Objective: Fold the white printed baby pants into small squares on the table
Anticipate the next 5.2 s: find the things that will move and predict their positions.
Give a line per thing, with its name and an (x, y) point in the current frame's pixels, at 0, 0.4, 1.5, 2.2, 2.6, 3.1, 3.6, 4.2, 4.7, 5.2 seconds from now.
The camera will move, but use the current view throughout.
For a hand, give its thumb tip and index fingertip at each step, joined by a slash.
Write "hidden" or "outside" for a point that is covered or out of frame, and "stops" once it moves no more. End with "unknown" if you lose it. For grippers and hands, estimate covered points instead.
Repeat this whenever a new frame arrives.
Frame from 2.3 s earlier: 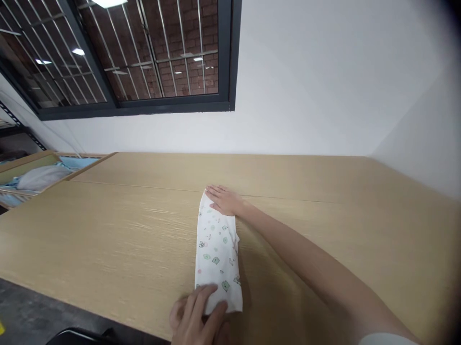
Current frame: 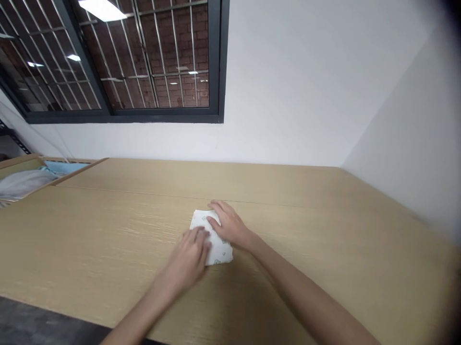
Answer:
white printed baby pants: (212, 240) (210, 240) (210, 240) (207, 227) (208, 221) (209, 217) (208, 220) (211, 221) (209, 217) (210, 221)
left hand: (206, 243)/(209, 233) (208, 297)/(215, 275) (203, 284)/(207, 265) (197, 240)/(197, 236) (196, 217)/(195, 210) (209, 216)/(201, 202) (211, 229)/(199, 213) (215, 235)/(208, 217) (200, 228)/(205, 216) (202, 218)/(201, 211)
right hand: (210, 219)/(206, 208) (182, 297)/(166, 272) (202, 228)/(195, 214) (220, 229)/(218, 228) (219, 211)/(220, 210) (210, 219)/(207, 204) (210, 231)/(208, 212) (215, 237)/(213, 214) (222, 226)/(214, 212) (216, 205)/(219, 195)

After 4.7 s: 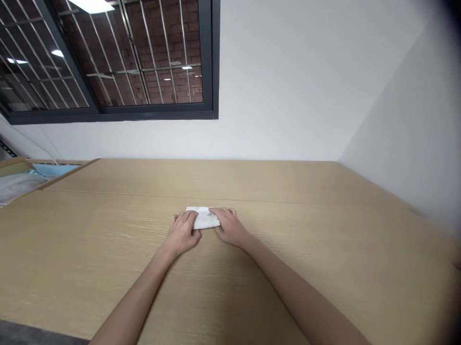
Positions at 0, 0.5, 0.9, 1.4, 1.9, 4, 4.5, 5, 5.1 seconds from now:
white printed baby pants: (204, 218) (204, 222) (206, 226) (201, 225) (201, 225) hidden hidden (169, 343) (186, 316)
left hand: (196, 229)/(200, 216) (196, 219)/(195, 211) (198, 230)/(199, 222) (226, 261)/(223, 240) (229, 261)/(214, 236) unknown
right hand: (218, 225)/(209, 212) (211, 204)/(215, 193) (207, 206)/(210, 195) (189, 248)/(177, 238) (203, 223)/(195, 212) unknown

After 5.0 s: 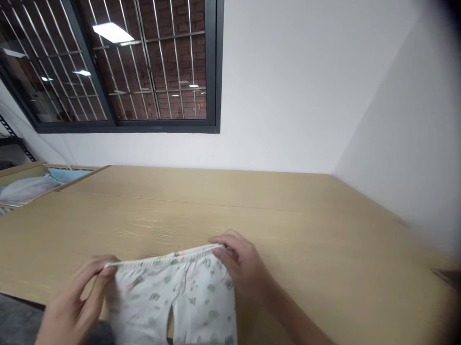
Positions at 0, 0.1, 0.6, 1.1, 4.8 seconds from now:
white printed baby pants: (175, 299) (188, 285) (204, 255) (210, 250) (188, 245)
left hand: (110, 275)/(115, 271) (137, 249)/(138, 249) (179, 212)/(178, 216) (191, 205)/(187, 207) unknown
right hand: (215, 248)/(207, 244) (225, 232)/(221, 228) (229, 212)/(224, 214) (232, 206)/(229, 206) (168, 277)/(158, 257)

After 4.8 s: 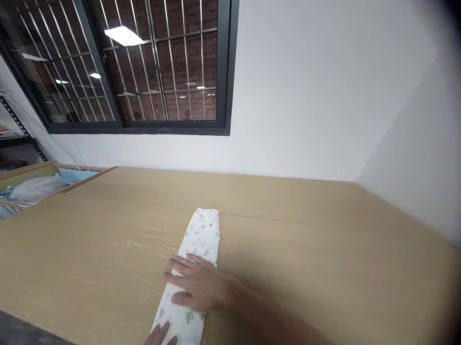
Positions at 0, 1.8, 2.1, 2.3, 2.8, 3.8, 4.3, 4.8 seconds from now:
white printed baby pants: (194, 264) hidden (222, 288) (222, 273) (218, 255) (218, 261) (219, 255) (219, 237)

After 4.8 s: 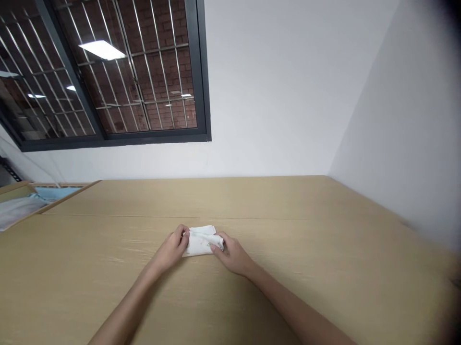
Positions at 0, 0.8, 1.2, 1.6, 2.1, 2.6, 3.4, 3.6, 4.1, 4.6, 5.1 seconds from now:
white printed baby pants: (202, 241) (199, 236) (202, 238) (204, 238) (202, 237) (208, 244) (209, 232) (206, 237) (206, 237) (209, 241) (211, 242)
left hand: (190, 232)/(190, 237) (202, 238)/(193, 220) (206, 246)/(196, 229) (204, 251)/(196, 230) (193, 249)/(198, 235) (199, 244)/(197, 235) (217, 274)/(222, 260) (222, 289)/(229, 269) (220, 287)/(225, 266) (200, 250)/(197, 250) (201, 251)/(198, 256)
right hand: (213, 247)/(211, 240) (202, 242)/(196, 224) (207, 247)/(203, 229) (205, 252)/(209, 224) (215, 242)/(208, 229) (217, 223)/(219, 221) (198, 250)/(188, 236) (195, 261)/(185, 255) (211, 240)/(205, 226) (218, 231)/(215, 222) (219, 233)/(215, 229)

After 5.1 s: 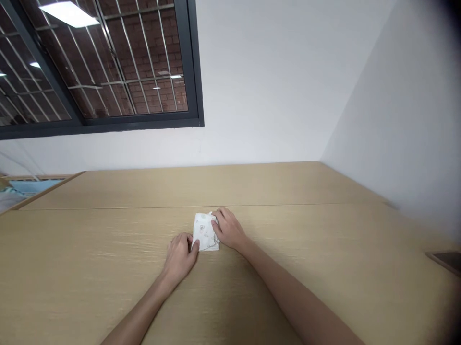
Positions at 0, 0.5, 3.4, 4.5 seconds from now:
white printed baby pants: (205, 232) (206, 233) hidden (206, 259)
left hand: (196, 240)/(193, 244) (196, 238)/(194, 243) (68, 287)/(79, 278) (185, 208)/(182, 208)
right hand: (214, 221)/(210, 217) (215, 221)/(212, 219) (212, 275)/(196, 274) (230, 205)/(227, 205)

